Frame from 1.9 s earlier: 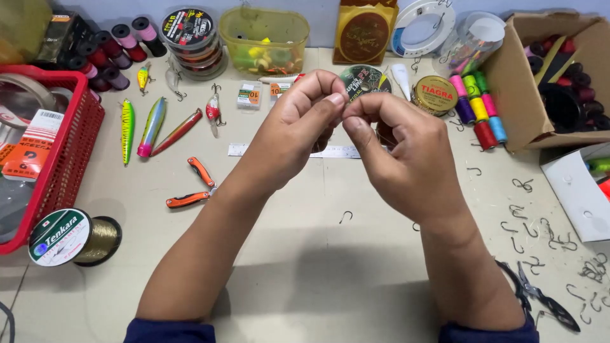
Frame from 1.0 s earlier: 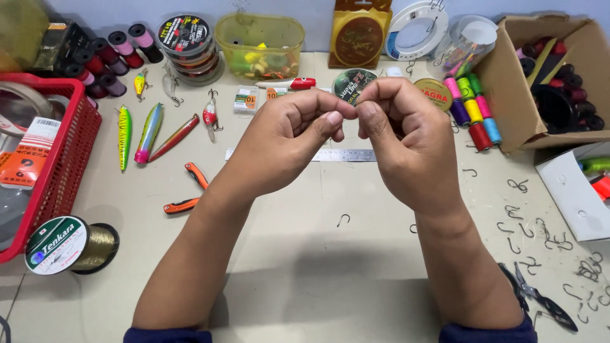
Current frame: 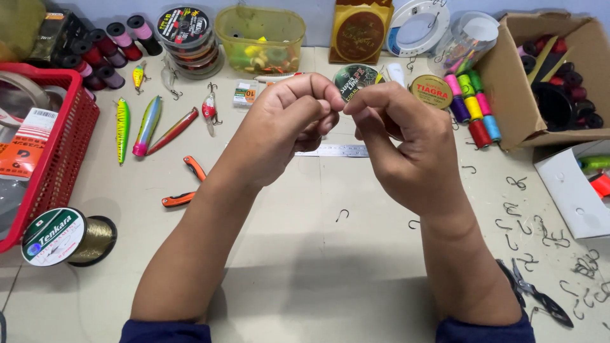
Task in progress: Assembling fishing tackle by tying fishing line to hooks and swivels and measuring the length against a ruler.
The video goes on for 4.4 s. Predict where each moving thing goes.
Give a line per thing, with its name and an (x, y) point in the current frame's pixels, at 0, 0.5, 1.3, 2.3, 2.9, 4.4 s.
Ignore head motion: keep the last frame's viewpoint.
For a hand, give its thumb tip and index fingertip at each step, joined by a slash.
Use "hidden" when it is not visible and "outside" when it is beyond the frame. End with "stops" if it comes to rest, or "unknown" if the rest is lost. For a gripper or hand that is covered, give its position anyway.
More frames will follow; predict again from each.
thin clear fishing line: (343, 111) (339, 116) (348, 107) (347, 102) (357, 103) (347, 106)
left hand: (327, 106)/(337, 112) (322, 113)/(334, 111) (338, 111)/(339, 130) (336, 101)/(341, 98) (355, 109)/(352, 110) (341, 104)/(343, 106)
right hand: (365, 109)/(353, 114) (345, 123)/(349, 123) (356, 108)/(356, 110) (357, 102)/(359, 108) (366, 99)/(363, 105) (354, 109)/(353, 117)

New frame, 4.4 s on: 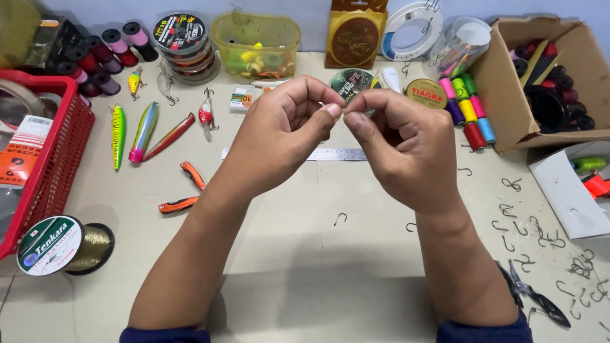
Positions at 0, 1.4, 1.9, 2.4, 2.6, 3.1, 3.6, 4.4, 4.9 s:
thin clear fishing line: (343, 111) (339, 118) (329, 124) (352, 112) (352, 114) (346, 117) (341, 114) (345, 104) (349, 102)
left hand: (337, 110)/(339, 112) (332, 115)/(329, 128) (326, 110)/(319, 125) (340, 112)/(342, 123) (346, 115)/(338, 127) (337, 106)/(336, 122) (337, 109)/(330, 127) (341, 103)/(332, 111) (338, 102)/(330, 112)
right hand: (350, 114)/(349, 122) (350, 120)/(350, 124) (338, 136)/(336, 136) (368, 107)/(354, 118) (364, 106)/(357, 117) (358, 123)/(361, 127) (345, 124)/(337, 114) (351, 114)/(351, 114) (368, 105)/(361, 102)

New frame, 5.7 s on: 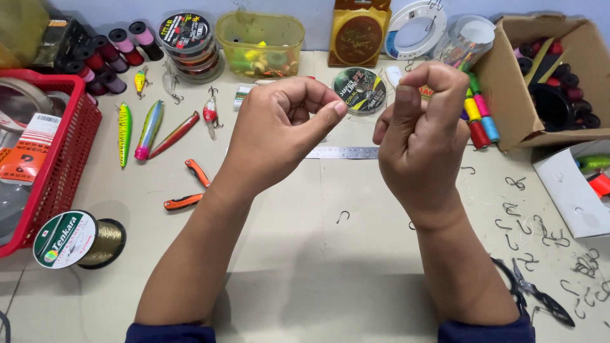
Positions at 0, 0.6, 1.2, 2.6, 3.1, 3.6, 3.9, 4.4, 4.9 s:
thin clear fishing line: (364, 114) (371, 129) (373, 135) (350, 93) (350, 90) (352, 88) (349, 96) (353, 108) (354, 108)
left hand: (343, 106)/(337, 120) (350, 128)/(366, 128) (354, 137)/(373, 135) (338, 89)/(339, 98) (335, 87)/(337, 95) (330, 86)/(333, 98) (327, 89)/(330, 97) (332, 103)/(334, 109) (329, 107)/(328, 111)
right hand: (410, 88)/(410, 89) (409, 79)/(406, 80) (406, 82)/(405, 80) (363, 103)/(361, 88) (360, 110)/(362, 87) (364, 109)/(371, 82) (357, 116)/(362, 92) (368, 120)/(374, 115) (373, 117)/(378, 109)

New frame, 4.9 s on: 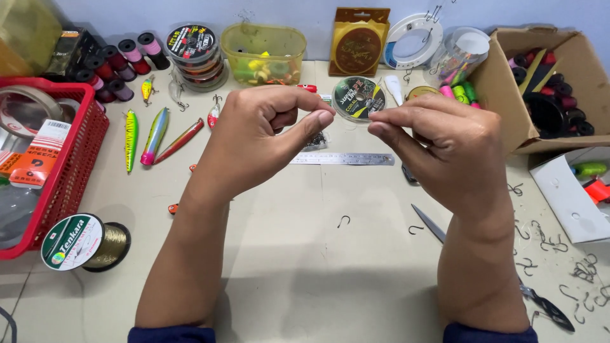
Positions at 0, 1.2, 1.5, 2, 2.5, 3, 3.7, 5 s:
thin clear fishing line: (352, 115) (355, 113) (352, 119) (338, 100) (355, 104) (343, 114) (340, 116) (348, 118)
small dark fishing hook: (369, 120) (386, 117) (387, 116) (378, 105) (376, 107) hidden hidden hidden
left hand: (329, 115)/(327, 118) (306, 125)/(328, 114) (296, 124)/(313, 133) (276, 78)/(291, 108) (272, 74)/(281, 96) (238, 71)/(249, 108) (248, 68)/(240, 97) (316, 114)/(283, 142)
right hand: (370, 124)/(375, 117) (388, 110)/(392, 107) (389, 106)/(396, 107) (381, 109)/(389, 109) (380, 107)/(385, 108) (377, 114)/(412, 148) (386, 113)/(446, 154) (379, 114)/(428, 160)

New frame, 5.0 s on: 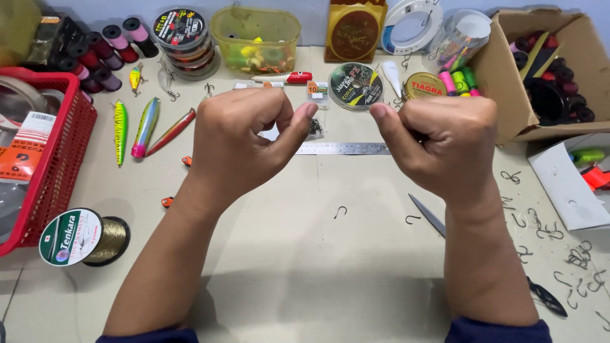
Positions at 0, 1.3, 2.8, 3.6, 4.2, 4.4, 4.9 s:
thin clear fishing line: (343, 108) (312, 169) (357, 131) (362, 149) (363, 160) (366, 166) (360, 162)
left hand: (310, 104)/(275, 134) (249, 159)/(250, 172) (332, 122)/(328, 126) (313, 134)/(317, 147) (312, 137)/(308, 156) (324, 146)/(316, 159) (324, 152)/(323, 164)
right hand: (376, 104)/(427, 151) (382, 170)/(396, 190) (380, 142)/(380, 138) (393, 150)/(408, 162) (394, 172)/(404, 184) (391, 180)/(406, 192) (383, 164)/(406, 180)

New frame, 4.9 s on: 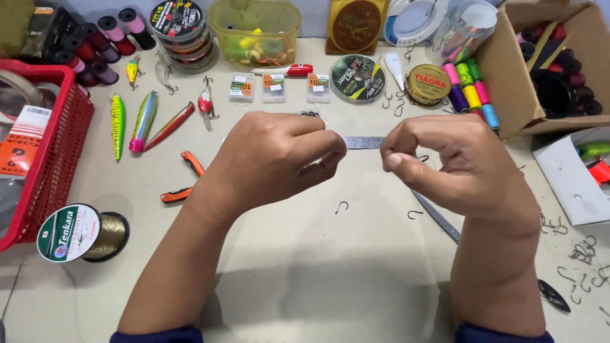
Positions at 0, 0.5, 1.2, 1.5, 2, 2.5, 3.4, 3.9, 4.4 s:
thin clear fishing line: (364, 155) (348, 142) (340, 152) (334, 148) (334, 150) (340, 149) (354, 143) (322, 137) (323, 138)
small dark fishing hook: hidden hidden (344, 151) (342, 151) (346, 154) (366, 150) hidden hidden hidden
left hand: (327, 145)/(326, 157) (319, 135)/(323, 145) (328, 150)/(301, 156) (318, 143)/(292, 163) (313, 144)/(287, 167) (307, 143)/(296, 153) (305, 134)/(305, 146) (310, 134)/(311, 142) (312, 134)/(317, 135)
right hand: (388, 157)/(412, 173) (433, 119)/(435, 120) (347, 150)/(349, 155) (350, 147)/(346, 151) (355, 150)/(347, 153) (373, 147)/(369, 148) (412, 150)/(402, 140) (430, 119)/(415, 99) (336, 140)/(328, 140)

